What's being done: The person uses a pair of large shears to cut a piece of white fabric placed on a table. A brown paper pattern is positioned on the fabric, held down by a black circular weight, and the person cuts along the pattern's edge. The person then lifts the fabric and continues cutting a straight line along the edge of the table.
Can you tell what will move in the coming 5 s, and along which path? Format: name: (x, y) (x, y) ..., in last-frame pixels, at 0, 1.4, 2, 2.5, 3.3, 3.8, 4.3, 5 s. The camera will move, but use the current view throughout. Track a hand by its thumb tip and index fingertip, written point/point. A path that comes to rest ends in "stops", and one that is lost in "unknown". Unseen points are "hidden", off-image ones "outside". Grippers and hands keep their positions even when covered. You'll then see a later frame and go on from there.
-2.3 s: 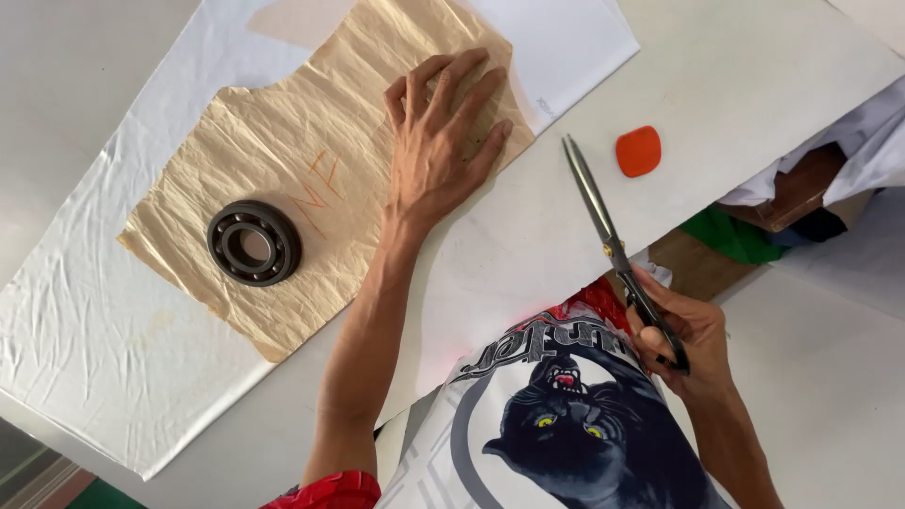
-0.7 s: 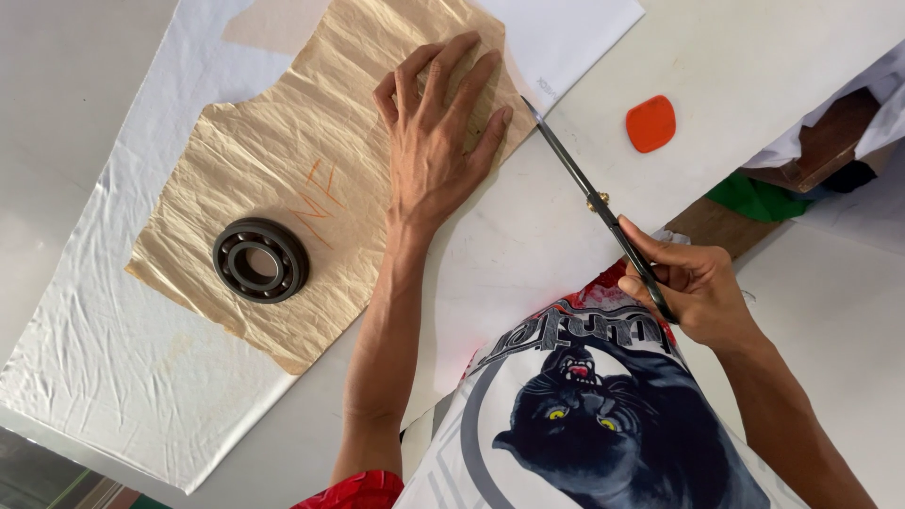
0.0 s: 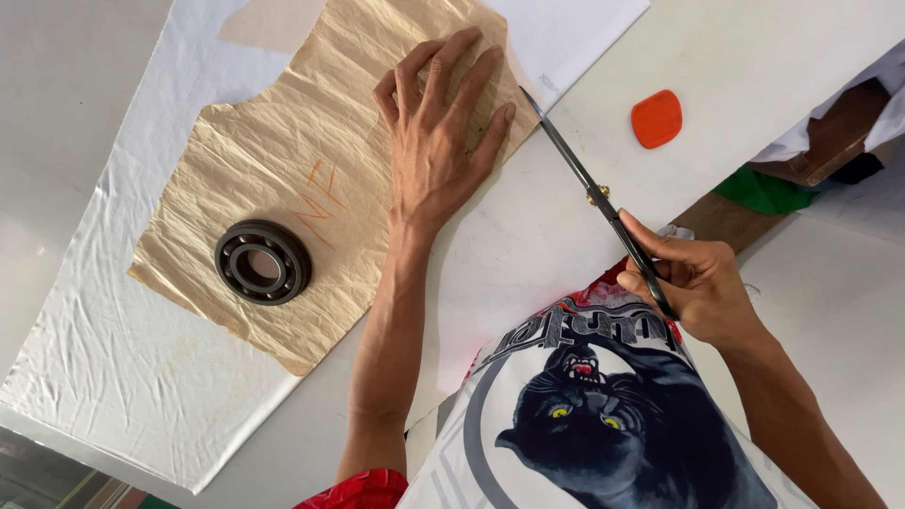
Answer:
large black shears: (598, 197) (574, 193) (561, 187) (548, 184) (536, 178) (533, 173) (533, 166) (537, 158)
right hand: (622, 281)/(622, 214) (583, 278)/(594, 214) (563, 275)/(580, 211) (544, 270)/(565, 204) (530, 264)/(550, 200) (528, 257)/(548, 196) (523, 253)/(548, 189) (530, 243)/(549, 181)

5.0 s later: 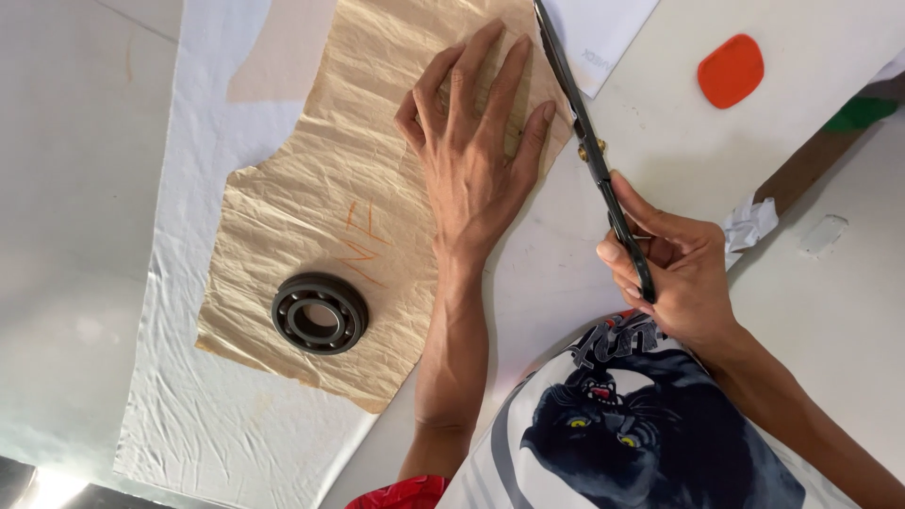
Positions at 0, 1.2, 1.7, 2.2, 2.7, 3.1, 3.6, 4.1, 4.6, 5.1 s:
large black shears: (593, 151) (829, 244) (748, 153) outside (725, 60) (727, 49) (694, 43) (681, 40) (685, 41) (675, 27)
left hand: (548, 97)/(526, 47) (446, 38)/(412, 28) (499, 26)/(420, 10) (501, 21)/(423, 9) (505, 18)/outside (502, 20)/outside (501, 17)/outside (500, 15)/outside (495, 16)/outside (471, 24)/outside
right hand: (601, 248)/(612, 175) (823, 343)/(853, 266) (808, 237)/(788, 153) outside (847, 124)/(773, 50) (863, 121)/(783, 37) (802, 112)/(739, 37) (783, 107)/(726, 36) (791, 113)/(737, 34) (778, 97)/(725, 17)

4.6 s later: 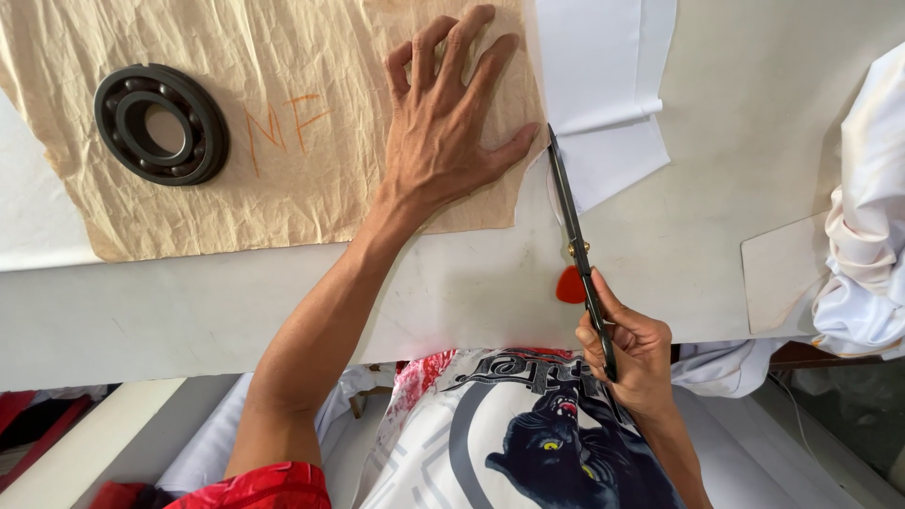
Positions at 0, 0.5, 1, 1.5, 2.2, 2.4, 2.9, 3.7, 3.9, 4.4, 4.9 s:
large black shears: (578, 250) (582, 240) (585, 233) (581, 222) (580, 215) (578, 211) (577, 202) (577, 188) (576, 179) (571, 169) (567, 161)
left hand: (530, 126)/(510, 49) (516, 112)/(510, 46) (520, 112)/(510, 36) (520, 109)/(509, 34) (523, 101)/(522, 40) (521, 103)/(520, 42) (523, 105)/(517, 37) (524, 104)/(521, 35) (525, 102)/(519, 34) (528, 104)/(517, 26) (525, 103)/(515, 21)
right hand: (579, 334)/(597, 274) (582, 321)/(601, 261) (589, 322)/(605, 255) (589, 312)/(599, 243) (580, 300)/(597, 238) (579, 298)/(598, 233) (577, 289)/(597, 223) (577, 279)/(598, 211) (580, 267)/(593, 204) (567, 267)/(589, 196) (566, 260)/(585, 189)

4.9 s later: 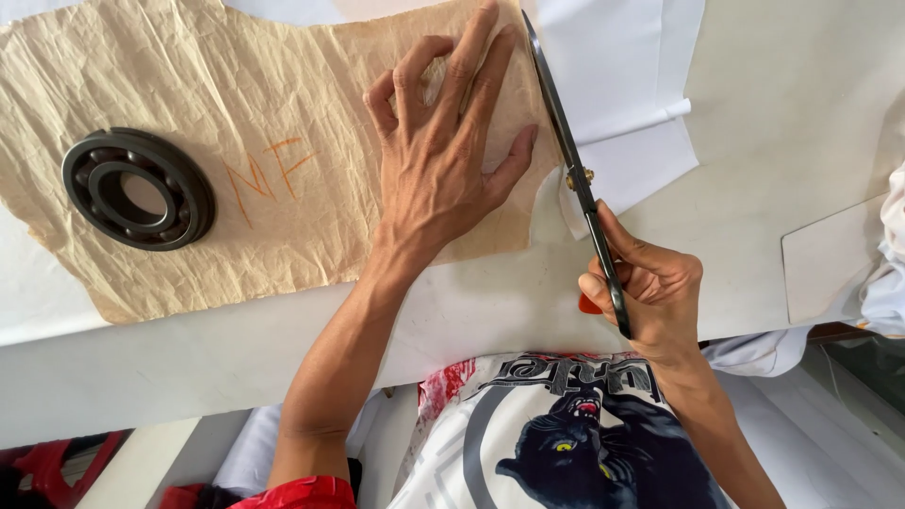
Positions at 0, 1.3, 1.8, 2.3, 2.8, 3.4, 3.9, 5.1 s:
large black shears: (578, 178) (571, 151) (570, 139) (575, 135) (574, 128) (643, 106) (716, 6) outside
left hand: (526, 123)/(507, 37) (527, 123)/(509, 35) (527, 124)/(507, 35) (525, 126)/(505, 42) (532, 126)/(505, 33) (522, 133)/(505, 44) (519, 135)/(502, 52) (506, 142)/(490, 60)
right hand: (583, 286)/(601, 210) (577, 261)/(597, 181) (572, 247)/(594, 172) (590, 233)/(596, 164) (582, 238)/(601, 153) (715, 185)/(683, 120) (853, 71)/outside outside

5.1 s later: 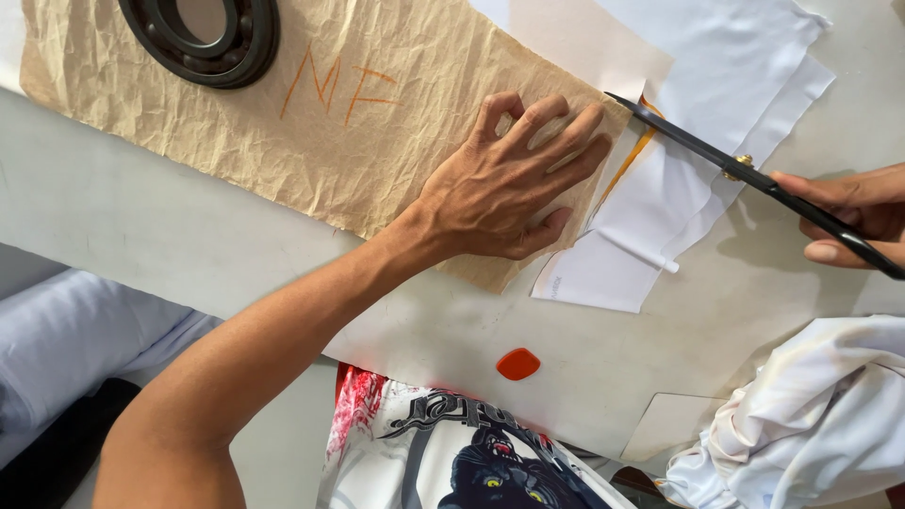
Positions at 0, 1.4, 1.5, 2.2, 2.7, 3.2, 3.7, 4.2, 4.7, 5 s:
large black shears: (740, 170) (716, 148) (715, 148) (693, 133) (675, 125) (658, 119) (645, 115) (634, 111) (620, 106) (619, 107)
right hand: (809, 256)/(776, 170) (781, 238)/(753, 152) (786, 237)/(751, 148) (756, 223)/(729, 133) (736, 216)/(711, 129) (711, 213)/(690, 124) (691, 208)/(681, 118) (682, 208)/(670, 120) (672, 206)/(660, 119) (677, 211)/(660, 121)

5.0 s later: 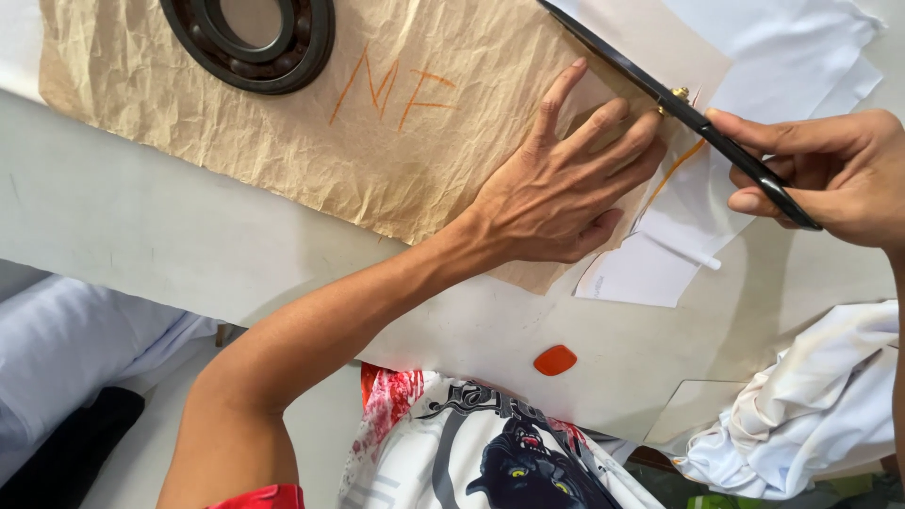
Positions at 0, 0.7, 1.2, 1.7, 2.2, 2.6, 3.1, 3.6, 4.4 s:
large black shears: (676, 106) (681, 112) (673, 120) (651, 126) (631, 129) (624, 123) (612, 120) (595, 118) (572, 123)
left hand: (611, 209)/(657, 138) (566, 77)/(559, 37) (511, 47)/outside (511, 47)/outside (513, 48)/outside (512, 46)/outside (515, 42)/outside (516, 38)/outside (514, 34)/outside
right hand: (737, 210)/(718, 120) (743, 208)/(727, 119) (730, 222)/(715, 136) (683, 231)/(687, 147) (649, 234)/(666, 154) (635, 230)/(655, 150) (616, 230)/(642, 149) (587, 227)/(621, 145) (553, 229)/(590, 155)

